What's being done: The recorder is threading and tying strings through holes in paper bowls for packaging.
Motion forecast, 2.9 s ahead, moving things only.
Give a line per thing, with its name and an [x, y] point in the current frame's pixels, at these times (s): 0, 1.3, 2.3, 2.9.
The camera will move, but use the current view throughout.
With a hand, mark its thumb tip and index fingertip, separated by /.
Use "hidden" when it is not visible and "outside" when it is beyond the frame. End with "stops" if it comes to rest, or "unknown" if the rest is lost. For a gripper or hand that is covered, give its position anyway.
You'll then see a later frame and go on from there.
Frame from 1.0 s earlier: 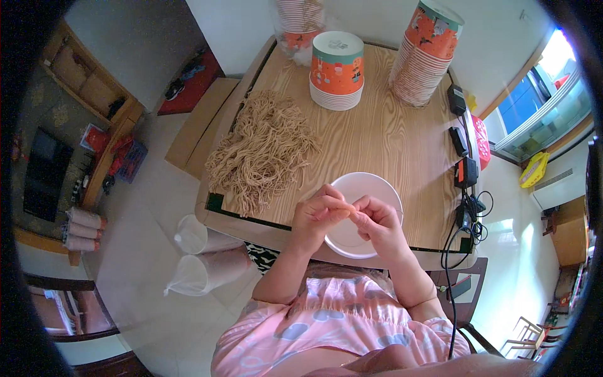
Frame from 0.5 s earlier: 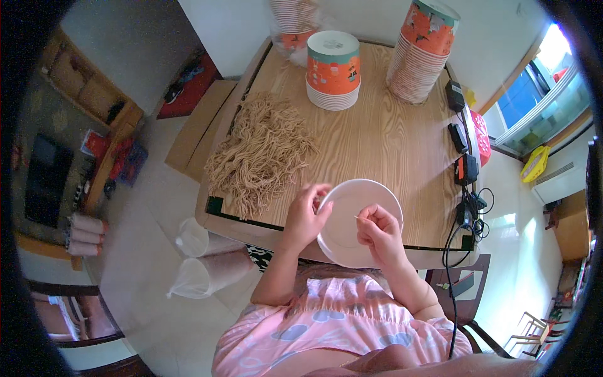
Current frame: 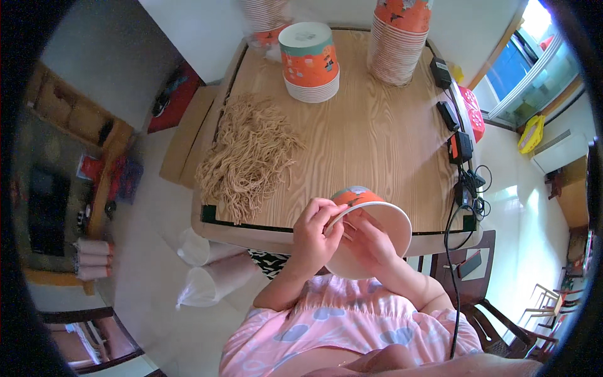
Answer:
left hand: [337, 220]/[344, 208] [335, 224]/[343, 209] [331, 220]/[331, 215] [334, 220]/[338, 213]

